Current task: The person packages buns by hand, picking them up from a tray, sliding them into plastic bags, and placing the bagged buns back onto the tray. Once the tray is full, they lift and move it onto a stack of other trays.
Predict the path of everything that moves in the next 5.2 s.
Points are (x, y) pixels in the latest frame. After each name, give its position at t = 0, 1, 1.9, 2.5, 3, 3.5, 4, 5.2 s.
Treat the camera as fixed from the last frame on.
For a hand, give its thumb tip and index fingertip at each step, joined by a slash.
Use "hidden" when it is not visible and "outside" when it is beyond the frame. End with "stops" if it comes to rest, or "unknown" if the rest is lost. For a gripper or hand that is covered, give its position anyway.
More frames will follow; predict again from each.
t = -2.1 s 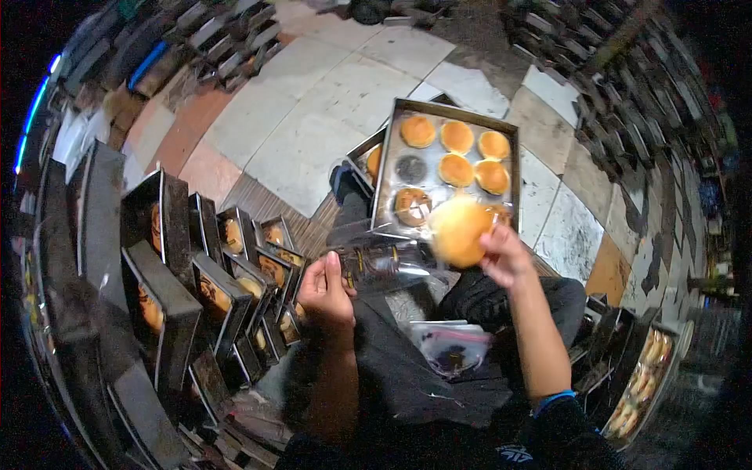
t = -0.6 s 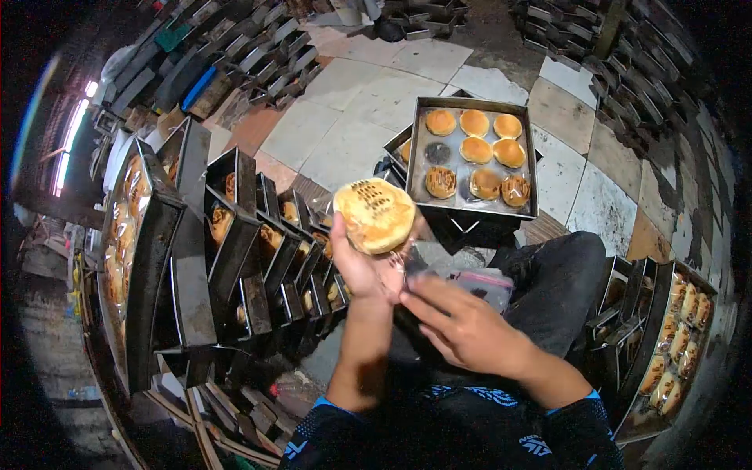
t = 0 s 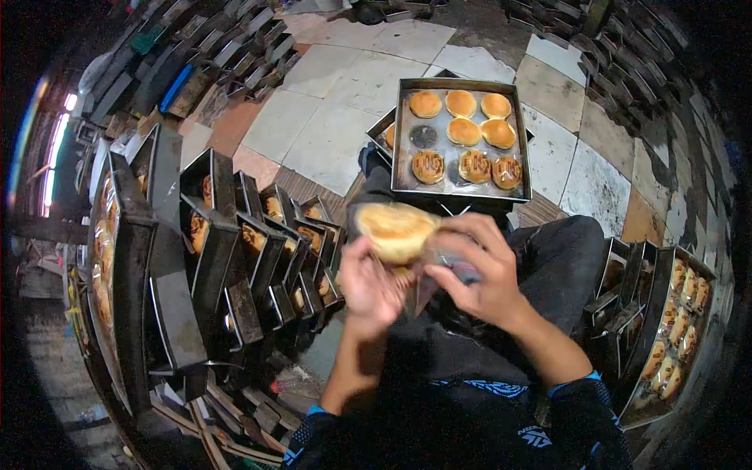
round golden bun: (396, 231) (388, 224) (426, 161) (424, 133) stops
round golden bun: (425, 105) (425, 105) (425, 105) (425, 105) (425, 105) (438, 111) (412, 213) (431, 271)
clear printed plastic bag: (399, 239) (388, 222) (426, 161) (424, 133) stops
clear printed plastic bag: hidden hidden hidden (483, 269) (386, 257) (428, 257) (401, 216) (427, 263)
left hand: (354, 234)/(394, 215) (327, 216)/(332, 225) (394, 225)/(388, 224) (465, 256)/(460, 244) (347, 218)/(352, 221) (348, 199)/(355, 200) (344, 195)/(373, 172) (389, 256)/(389, 234)
right hand: (436, 262)/(442, 248) (399, 171)/(405, 181) (431, 140)/(436, 149) (512, 230)/(508, 224) (419, 122)/(432, 117) (427, 108)/(434, 99) (438, 245)/(430, 204) (449, 242)/(453, 231)

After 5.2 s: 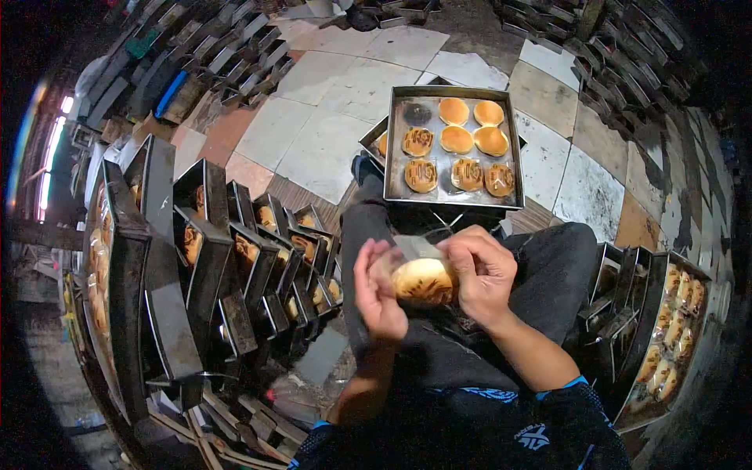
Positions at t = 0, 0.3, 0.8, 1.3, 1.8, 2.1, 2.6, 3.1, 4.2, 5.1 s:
round golden bun: (423, 282) (394, 248) (383, 233) (373, 277) (422, 113) stops
round golden bun: (454, 112) (454, 112) (454, 112) (454, 112) (454, 112) (454, 112) (454, 112) (456, 115) (401, 221) (422, 283)
clear printed plastic bag: (419, 273) (395, 254) (387, 235) (370, 279) (422, 113) stops
clear printed plastic bag: hidden hidden hidden hidden hidden (469, 285) (418, 227) (393, 258) (401, 219) (419, 272)
left hand: (380, 270)/(380, 247) (345, 267)/(340, 263) (323, 230)/(325, 238) (319, 260)/(318, 257) (443, 240)/(438, 231) (463, 269)/(456, 270) (375, 206)/(377, 211) (344, 244)/(349, 245) (385, 248)/(396, 202) (373, 273)/(393, 251)
right hand: (439, 257)/(443, 245) (421, 241)/(421, 232) (395, 178)/(399, 188) (375, 258)/(369, 234) (441, 127)/(440, 137) (473, 272)/(467, 267) (464, 186)/(460, 180) (442, 96)/(453, 102) (410, 303)/(393, 266) (432, 275)/(437, 265)

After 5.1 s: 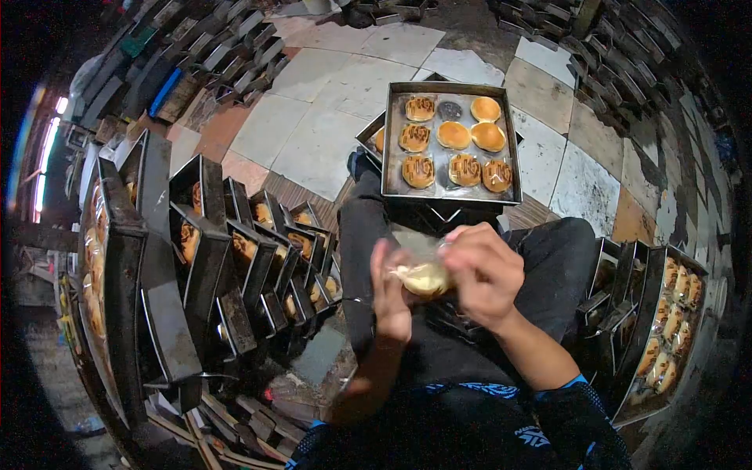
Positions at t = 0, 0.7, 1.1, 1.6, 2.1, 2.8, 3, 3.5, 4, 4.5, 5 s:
round golden bun: (424, 277) (378, 249) (390, 279) (401, 212) (454, 108) stops
round golden bun: (485, 109) (485, 109) (485, 109) (485, 109) (485, 109) (485, 109) (485, 109) (508, 112) (426, 217) (358, 214) (375, 230)
clear printed plastic bag: (421, 267) (382, 252) (391, 281) (402, 214) (454, 108) stops
clear printed plastic bag: hidden hidden hidden hidden hidden (406, 228) (384, 273) (399, 267) (404, 221) (370, 223) (383, 236)
left hand: (375, 268)/(395, 245) (349, 252)/(342, 248) (344, 302)/(346, 303) (314, 229)/(320, 227) (455, 269)/(456, 260) (361, 206)/(362, 209) (330, 228)/(336, 225) (345, 203)/(353, 212) (377, 199)/(388, 184) (320, 231)/(360, 195) (340, 235)/(383, 219)
right hand: (437, 268)/(443, 257) (390, 231)/(393, 224) (420, 269)/(426, 285) (399, 201)/(405, 188) (460, 218)/(461, 220) (469, 169)/(468, 167) (476, 120)/(487, 116) (508, 92)/(511, 97) (450, 240)/(442, 210) (429, 340)/(415, 326) (434, 290)/(434, 277)

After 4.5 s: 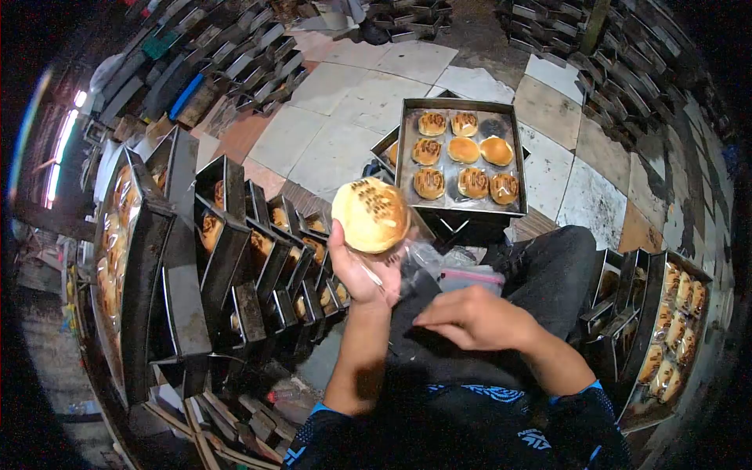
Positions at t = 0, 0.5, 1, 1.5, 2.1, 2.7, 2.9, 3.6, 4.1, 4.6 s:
round golden bun: (370, 215) (386, 231) (400, 264) (387, 236) (378, 263) (496, 124) stops
round golden bun: (496, 150) (496, 150) (496, 150) (496, 150) (496, 150) (496, 150) (496, 150) (494, 150) (488, 164) (406, 222)
clear printed plastic bag: (382, 229) (393, 241) (403, 283) (390, 242) (374, 266) (496, 124) stops
clear printed plastic bag: hidden hidden hidden hidden hidden hidden (473, 269) (387, 191) (401, 190) (358, 174)
left hand: (336, 223)/(373, 195) (353, 230)/(393, 218) (357, 267)/(353, 265) (346, 232)/(345, 234) (341, 227)/(344, 232) (462, 274)/(464, 270) (470, 269)/(461, 263) (363, 212)/(367, 216) (368, 200)/(371, 202) (335, 221)/(380, 179)
right hand: (431, 328)/(418, 314) (436, 281)/(437, 268) (431, 236)/(429, 222) (389, 199)/(394, 205) (389, 254)/(379, 223) (486, 212)/(483, 211) (489, 254)/(490, 251) (497, 142)/(508, 150) (509, 158)/(498, 156) (437, 284)/(416, 250)

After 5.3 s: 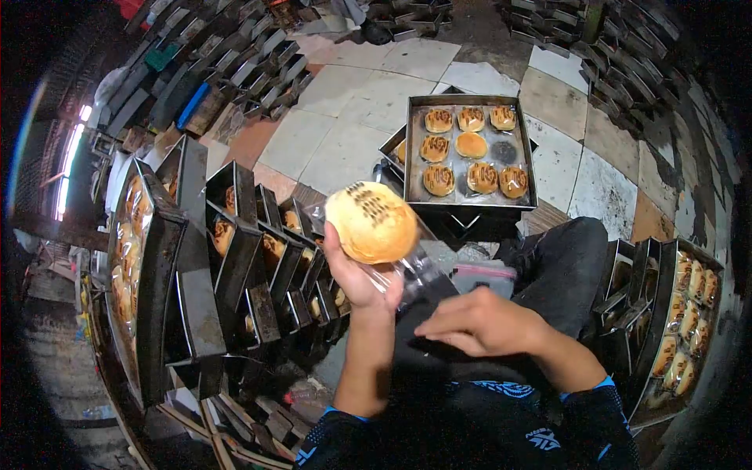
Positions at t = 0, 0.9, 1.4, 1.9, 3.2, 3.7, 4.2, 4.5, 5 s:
round golden bun: (371, 222) (414, 279) (403, 244) (400, 291) (507, 145) stops
round golden bun: (471, 145) (471, 145) (471, 145) (471, 145) (471, 145) (469, 145) (475, 177) (441, 222) (382, 226)
clear printed plastic bag: (378, 235) (415, 284) (408, 250) (401, 295) (507, 145) stops
clear printed plastic bag: hidden hidden hidden hidden (466, 212) (416, 221) (415, 208) (429, 204) (392, 245)
left hand: (329, 227)/(369, 196) (389, 271)/(379, 263) (374, 238)/(372, 240) (361, 306)/(358, 305) (428, 219)/(429, 216) (363, 214)/(370, 215) (376, 200)/(378, 202) (394, 207)/(416, 182) (348, 230)/(384, 199)
right hand: (437, 326)/(424, 309) (449, 245)/(449, 230) (402, 219)/(403, 213) (436, 267)/(446, 278) (516, 201)/(513, 197) (464, 132)/(484, 141) (489, 181)/(479, 175) (457, 266)/(455, 224) (447, 329)/(440, 319)

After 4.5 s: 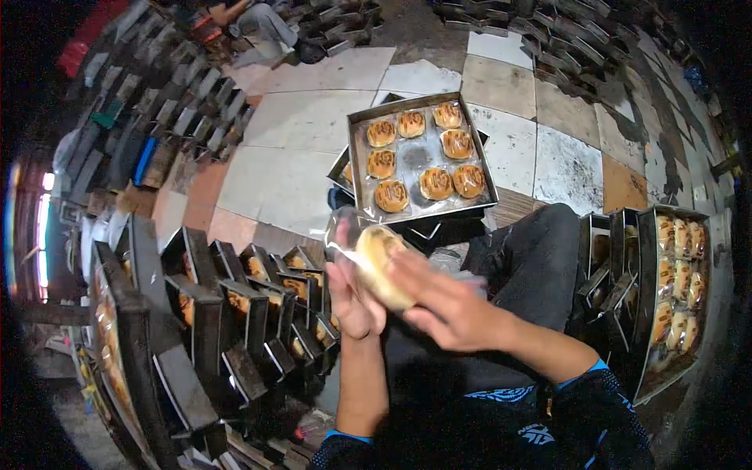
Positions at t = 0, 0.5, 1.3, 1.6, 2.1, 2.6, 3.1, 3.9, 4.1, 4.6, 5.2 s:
metal baking tray: (418, 159) (418, 159) (418, 159) (418, 159) (418, 159) (418, 159) (418, 159) (445, 137) (598, 140) (701, 294) (719, 311)
round golden bun: (381, 163) (381, 163) (381, 163) (381, 163) (381, 163) (381, 163) (381, 163) (377, 114) (541, 48) (698, 235) (718, 268)
round golden bun: (381, 134) (381, 134) (381, 134) (381, 134) (381, 134) (381, 134) (381, 134) (400, 82) (572, 24) (715, 233) (730, 245)
round golden bun: (410, 123) (410, 123) (410, 123) (410, 123) (410, 123) (410, 123) (410, 123) (460, 85) (637, 74) (724, 272) hidden
round golden bun: (448, 115) (448, 115) (448, 115) (448, 115) (448, 115) (448, 115) (448, 115) (517, 93) (684, 123) hidden hidden
round golden bun: (456, 145) (456, 145) (456, 145) (456, 145) (456, 145) (456, 145) (456, 145) (516, 130) (682, 171) (723, 325) hidden
round golden bun: (383, 267) (322, 286) (398, 315) (332, 308) (326, 273) (345, 311) (381, 187) (457, 121) (630, 114) (712, 284) (729, 306)
clear printed plastic bag: (381, 163) (381, 163) (381, 163) (381, 163) (381, 163) (381, 163) (381, 163) (377, 114) (541, 48) (698, 235) (718, 268)
clear printed plastic bag: (381, 134) (381, 134) (381, 134) (381, 134) (381, 134) (381, 134) (381, 134) (400, 82) (572, 24) (715, 233) (730, 245)
clear printed plastic bag: (410, 123) (410, 123) (410, 123) (410, 123) (410, 123) (410, 123) (410, 123) (460, 85) (637, 74) (724, 272) hidden
clear printed plastic bag: (448, 115) (448, 115) (448, 115) (448, 115) (448, 115) (448, 115) (448, 115) (517, 93) (684, 123) hidden hidden
clear printed plastic bag: (456, 145) (456, 145) (456, 145) (456, 145) (456, 145) (456, 145) (456, 145) (516, 130) (682, 171) (723, 325) hidden
clear printed plastic bag: (367, 249) (338, 306) (394, 310) (330, 319) (323, 271) (343, 310) (382, 187) (456, 121) (628, 113) (712, 284) (729, 306)
left hand: (329, 263)/(352, 224) (290, 295)/(320, 253) (363, 312)/(363, 295) (312, 339)/(304, 334) (316, 283)/(315, 281) (326, 342)/(326, 345) (314, 277)/(316, 274) (356, 271)/(351, 279) (364, 275)/(356, 280) (368, 249)/(359, 248) (385, 322)/(410, 334)
right hand: (410, 308)/(397, 266) (410, 373)/(402, 365) (415, 281)/(417, 278) (388, 300)/(381, 291) (337, 256)/(341, 255) (395, 293)/(403, 296) (393, 176)/(405, 178) (551, 231)/(555, 228) (684, 315)/(682, 322) (696, 401)/(694, 401) (551, 340)/(516, 302)

